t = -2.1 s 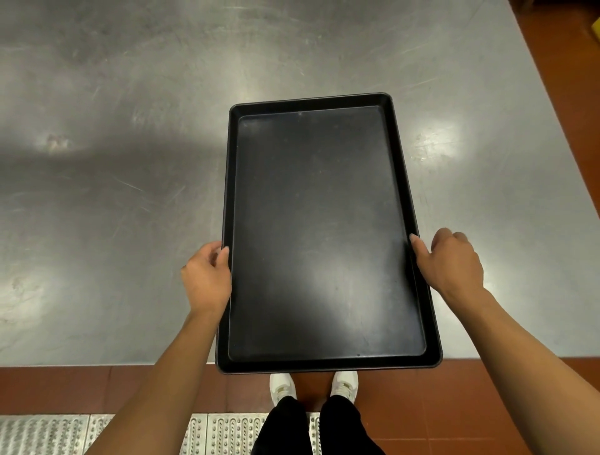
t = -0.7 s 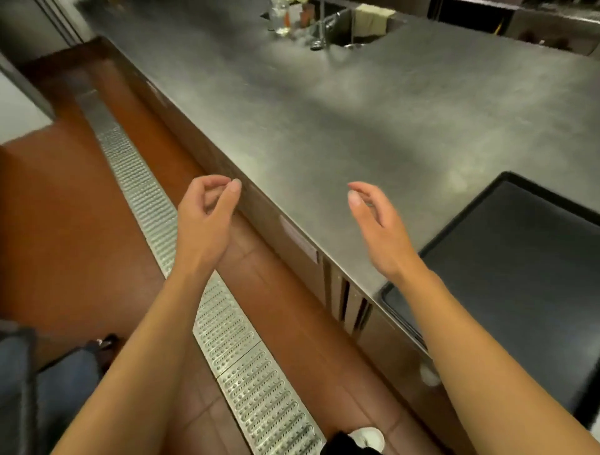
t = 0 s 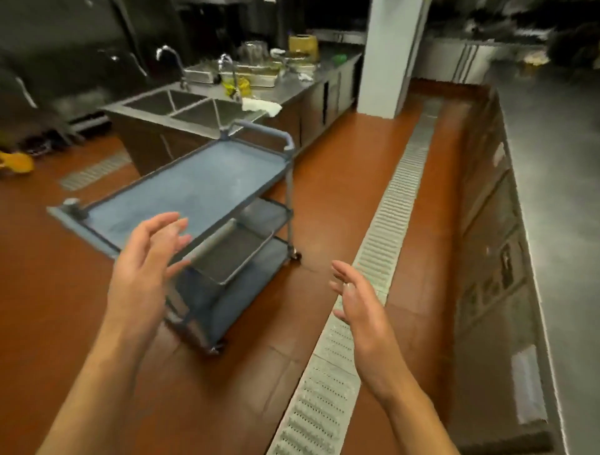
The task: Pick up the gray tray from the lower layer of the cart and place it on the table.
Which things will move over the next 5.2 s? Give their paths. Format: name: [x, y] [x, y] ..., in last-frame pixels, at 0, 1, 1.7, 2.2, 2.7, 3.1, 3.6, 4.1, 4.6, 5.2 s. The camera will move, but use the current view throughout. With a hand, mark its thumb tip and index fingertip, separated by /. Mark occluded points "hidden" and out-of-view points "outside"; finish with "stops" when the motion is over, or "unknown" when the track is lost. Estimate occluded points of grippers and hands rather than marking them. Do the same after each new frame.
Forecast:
left hand: [171, 228]/[183, 217] outside outside outside outside outside [74, 89]/[85, 95] [128, 112]/[139, 120] [172, 167]/[178, 171] [202, 190]/[208, 192]
right hand: [345, 284]/[330, 259] outside outside outside outside [43, 116]/[47, 122] [87, 107]/[100, 119] [120, 143]/[129, 150] [154, 185]/[159, 192] [156, 220]/[152, 225]

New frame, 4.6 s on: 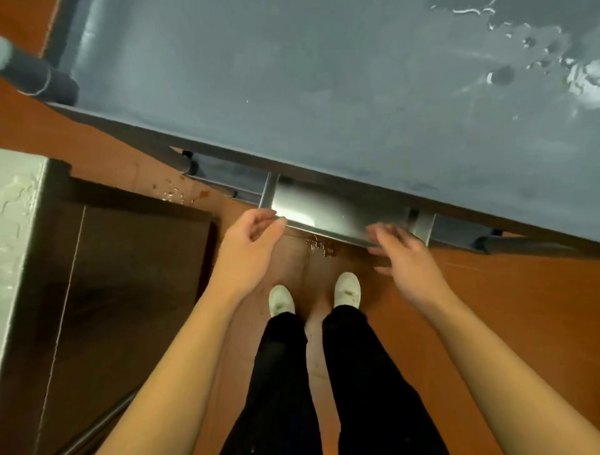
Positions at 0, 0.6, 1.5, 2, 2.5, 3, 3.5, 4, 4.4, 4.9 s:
gray metal tray: [345, 211] [345, 211] [351, 184] [352, 181] [352, 179] [350, 182] [352, 185] [351, 188] [351, 204] [368, 226]
left hand: [283, 219]/[278, 208] [271, 175]/[265, 169] [291, 200]/[278, 179] [302, 210]/[287, 186] [300, 238]/[307, 235] [310, 231]/[313, 230] [310, 234]/[310, 232] [293, 234]/[302, 229] [291, 250]/[302, 246] [300, 292]/[310, 286]
right hand: [379, 224]/[370, 222] [415, 213]/[417, 227] [399, 234]/[420, 217] [380, 230]/[404, 221] [351, 245]/[351, 244] [354, 244]/[356, 242] [362, 248]/[362, 248] [373, 259]/[364, 250] [381, 274]/[370, 271] [398, 309]/[390, 296]

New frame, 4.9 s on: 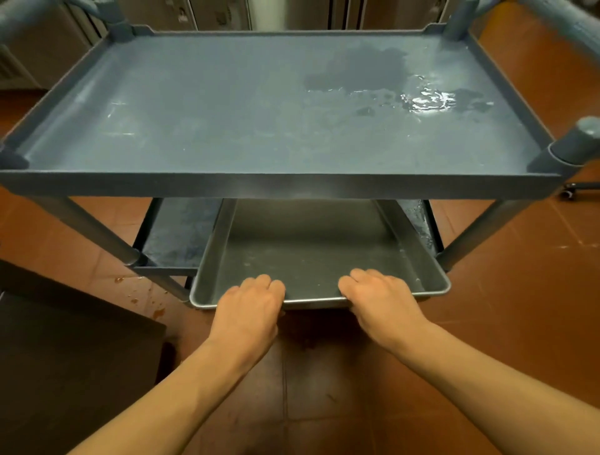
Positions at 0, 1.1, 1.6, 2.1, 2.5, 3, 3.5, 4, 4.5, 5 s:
gray metal tray: [314, 239] [300, 266] [300, 297] outside hidden hidden hidden hidden outside outside
left hand: [263, 335]/[271, 315] [273, 364]/[272, 349] [247, 450]/[245, 413] unknown
right hand: [375, 326]/[358, 305] [369, 372]/[346, 366] [388, 441]/[358, 426] unknown

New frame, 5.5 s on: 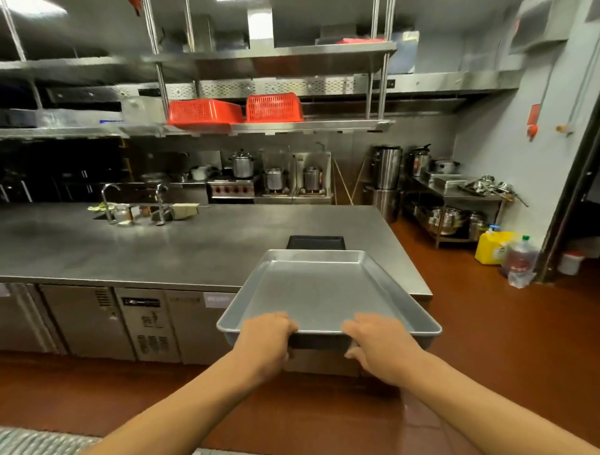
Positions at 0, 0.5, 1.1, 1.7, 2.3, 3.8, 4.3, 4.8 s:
gray metal tray: [321, 289] [304, 240] [307, 220] [316, 217] [315, 226] [312, 239] stops
left hand: [294, 343]/[293, 333] [287, 270]/[286, 266] [296, 244]/[294, 240] [306, 241]/[303, 238] [306, 255]/[300, 254] [299, 281]/[295, 282] [303, 267]/[298, 268] [257, 200]/[247, 204]
right hand: [342, 346]/[347, 336] [315, 267]/[318, 263] [314, 241]/[316, 238] [323, 237]/[325, 234] [327, 255]/[328, 254] [322, 280]/[326, 278] [313, 264]/[320, 265] [291, 206]/[285, 209]

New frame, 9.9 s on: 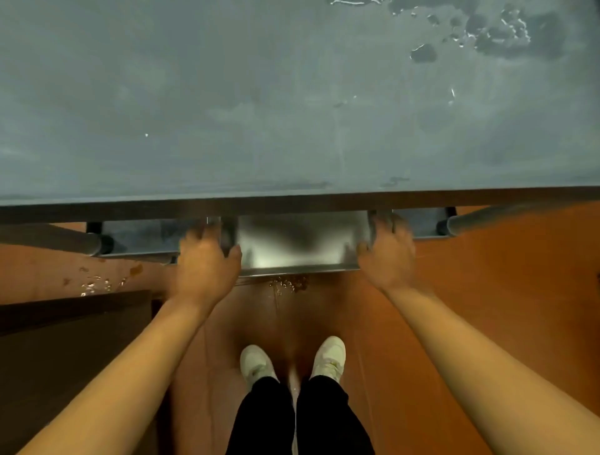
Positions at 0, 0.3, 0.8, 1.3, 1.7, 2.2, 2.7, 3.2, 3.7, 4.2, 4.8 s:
gray metal tray: [298, 239] [295, 238] [299, 236] [299, 242] [294, 249] [296, 249] [298, 247] [303, 259] [318, 300] outside hidden
left hand: [237, 250]/[223, 231] [230, 239]/[208, 223] [231, 217]/[234, 238] [234, 231]/[213, 223] [231, 252]/[202, 223] [208, 266]/[209, 249] [207, 231]/[231, 244] [181, 251]/[209, 258] [165, 327]/[208, 323] outside unknown
right hand: [359, 243]/[371, 221] [361, 221]/[372, 217] [367, 214]/[365, 218] [358, 228]/[373, 209] [359, 245]/[377, 214] [373, 255]/[379, 241] [379, 238]/[370, 235] [434, 240]/[387, 246] [484, 279]/[420, 286] outside unknown

